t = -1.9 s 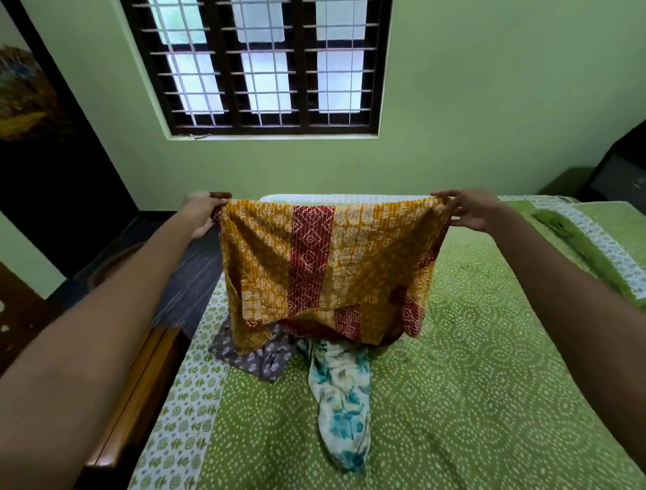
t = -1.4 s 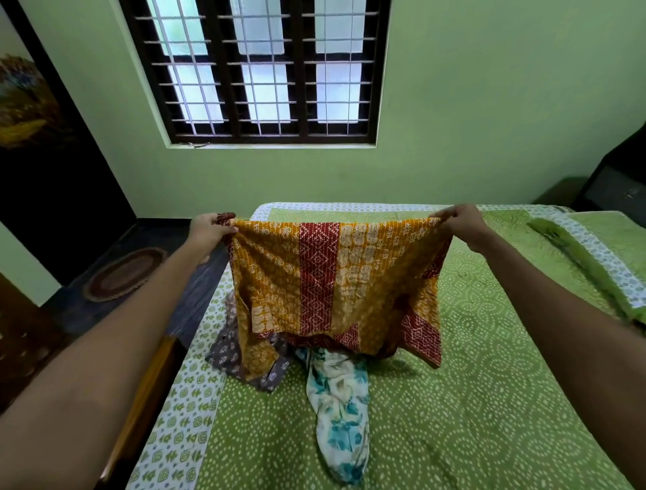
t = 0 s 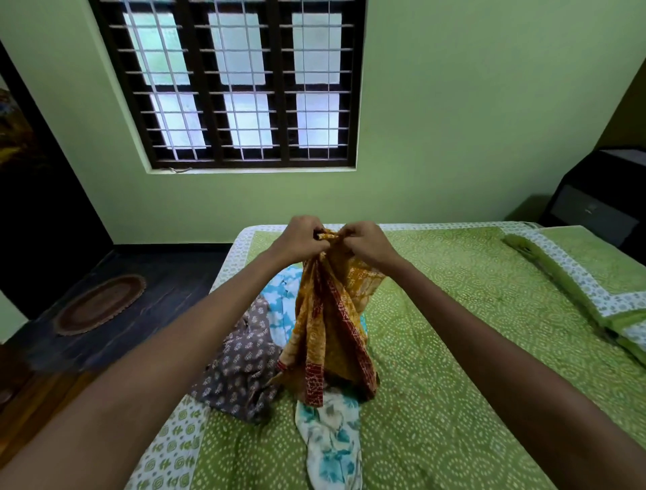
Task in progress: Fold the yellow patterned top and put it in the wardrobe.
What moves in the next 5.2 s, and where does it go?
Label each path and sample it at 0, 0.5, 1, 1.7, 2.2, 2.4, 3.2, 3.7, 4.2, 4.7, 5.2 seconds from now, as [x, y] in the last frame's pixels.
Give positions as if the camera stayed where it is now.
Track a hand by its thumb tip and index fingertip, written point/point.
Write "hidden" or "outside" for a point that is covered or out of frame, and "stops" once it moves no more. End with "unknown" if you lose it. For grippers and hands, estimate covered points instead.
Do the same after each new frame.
yellow and red patterned top: [328, 318] [311, 319] [337, 321] [450, 330] [645, 338] outside [623, 289] [604, 298] [644, 230] [585, 356] [543, 423]
left hand: [327, 241]/[321, 241] [280, 230]/[280, 231] [299, 243]/[296, 245] [439, 229]/[439, 227] [607, 218]/[603, 218] [643, 225]/[627, 226] [600, 211]/[599, 209] [577, 219]/[582, 216] [621, 166]/[626, 162] [531, 379]/[537, 377] outside
right hand: [344, 243]/[338, 246] [378, 245]/[382, 245] [410, 236]/[416, 243] [593, 266]/[595, 275] outside outside outside outside outside outside outside

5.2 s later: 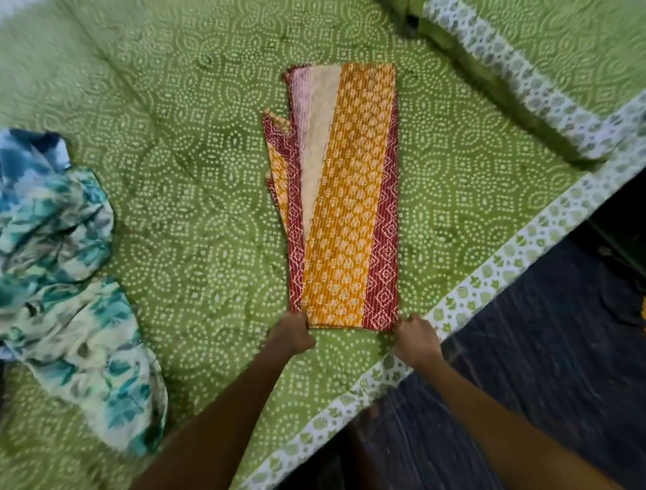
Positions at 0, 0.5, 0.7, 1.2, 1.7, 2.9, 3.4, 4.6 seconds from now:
yellow and red patterned top: [341, 197] [340, 191] [337, 193] [335, 202] [329, 208] [334, 212] stops
left hand: [309, 331]/[306, 326] [338, 277]/[323, 253] [340, 276]/[322, 254] [342, 279]/[322, 252] [312, 267]/[310, 247] [301, 135]/[297, 137] [341, 103]/[338, 107] [322, 89]/[318, 93]
right hand: [396, 331]/[398, 330] [351, 275]/[362, 250] [344, 240]/[360, 216] [349, 203]/[370, 182] [337, 265]/[351, 252] [303, 232]/[307, 236] [313, 223]/[314, 219] [302, 230]/[303, 232]

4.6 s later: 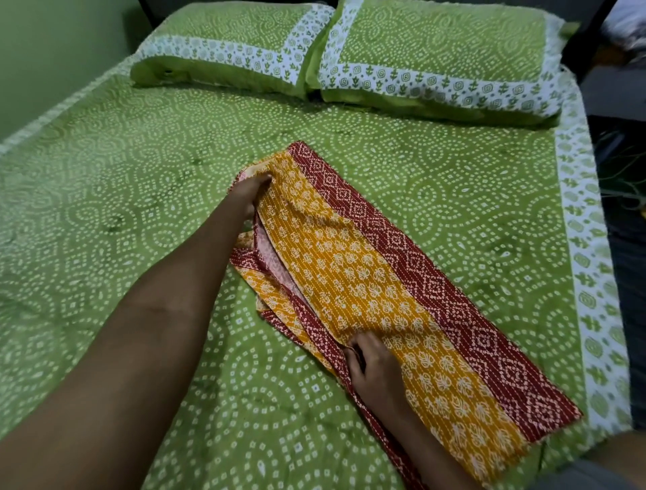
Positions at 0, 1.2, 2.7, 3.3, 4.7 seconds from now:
yellow and red patterned top: [368, 298] [366, 298] [370, 293] [377, 292] [394, 304]
left hand: [271, 179]/[271, 183] [226, 185]/[236, 196] [213, 178]/[212, 178] [236, 181]/[235, 187] [381, 377]/[385, 385]
right hand: [348, 347]/[347, 349] [347, 350]/[345, 351] [394, 332]/[398, 334] [376, 394]/[364, 372] [393, 393]/[410, 350]

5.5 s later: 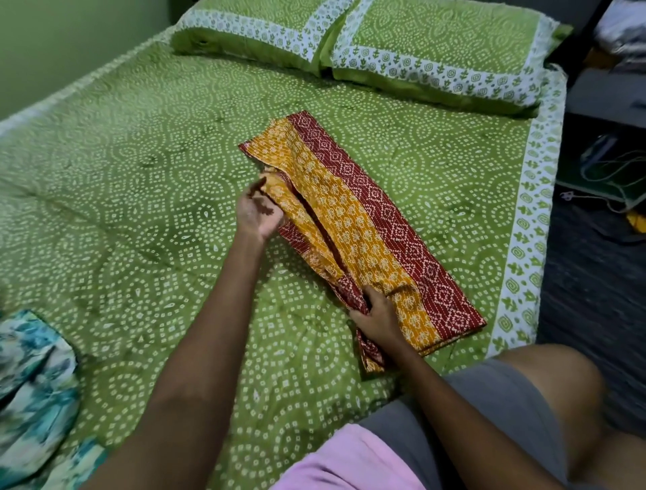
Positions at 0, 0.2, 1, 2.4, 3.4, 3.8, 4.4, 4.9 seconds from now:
yellow and red patterned top: [353, 237] [350, 237] [355, 241] [349, 246] [350, 248] [349, 246] [344, 245] [340, 246]
left hand: [271, 184]/[272, 178] [284, 231]/[288, 212] [322, 270]/[338, 275] [162, 179]/[186, 197] [159, 272]/[141, 267] [185, 270]/[157, 258] [217, 213]/[232, 216] [211, 255]/[213, 257]
right hand: [352, 314]/[365, 283] [353, 308]/[366, 285] [373, 279]/[366, 298] [350, 302]/[365, 280] [353, 302]/[361, 282] [352, 303]/[360, 284] [350, 309]/[360, 286] [349, 309]/[361, 281]

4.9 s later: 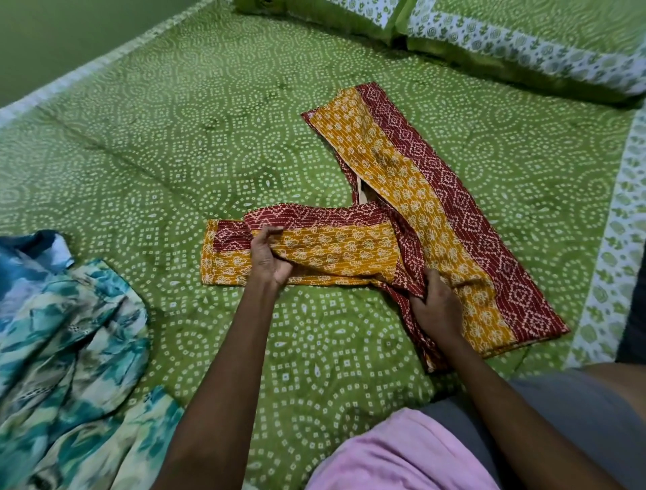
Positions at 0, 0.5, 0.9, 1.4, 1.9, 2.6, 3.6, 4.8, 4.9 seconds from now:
left hand: [281, 225]/[285, 227] [254, 212]/[261, 228] [240, 242]/[216, 252] [227, 242]/[219, 262] [209, 224]/[199, 226] [412, 297]/[407, 283] [426, 357]/[430, 363] [403, 203]/[388, 202] [404, 194]/[386, 194]
right hand: [413, 296]/[427, 269] [404, 286]/[428, 262] [400, 284]/[429, 265] [404, 284]/[426, 267] [404, 285]/[424, 270] [418, 304]/[411, 272] [577, 323]/[559, 304] [411, 264]/[411, 254] [412, 264]/[410, 256]

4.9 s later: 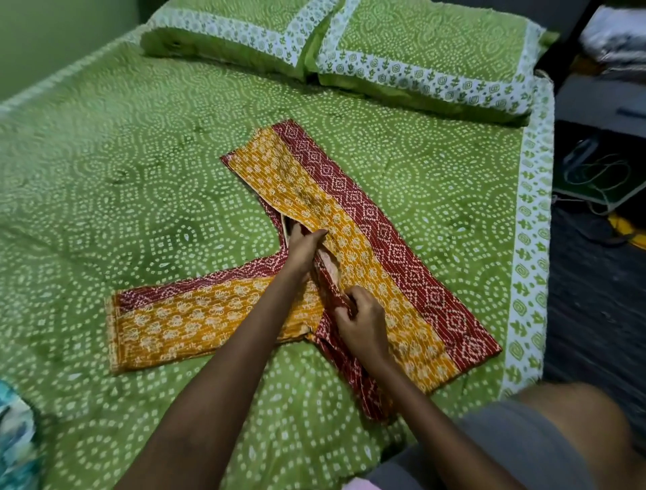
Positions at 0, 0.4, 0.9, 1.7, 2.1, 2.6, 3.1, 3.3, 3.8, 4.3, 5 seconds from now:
yellow and red patterned top: [343, 265] [338, 268] [343, 252] [336, 263] [341, 260] [340, 261] [340, 261] [341, 264] [336, 264] [335, 259] [323, 267]
left hand: [326, 232]/[312, 232] [283, 176]/[279, 187] [306, 98]/[315, 107] [274, 159]/[275, 163] [290, 166]/[282, 168] [320, 183]/[323, 161] [235, 164]/[218, 157] [234, 167]/[224, 169] [230, 157]/[215, 148] [234, 147]/[236, 140] [239, 165]/[242, 175]
right hand: [342, 306]/[339, 297] [336, 306]/[336, 307] [370, 277]/[367, 276] [327, 325]/[332, 310] [335, 298]/[333, 307] [332, 301]/[334, 307] [330, 303]/[333, 303] [330, 314]/[333, 308] [330, 313]/[334, 308] [338, 292]/[339, 286] [330, 315]/[329, 304]

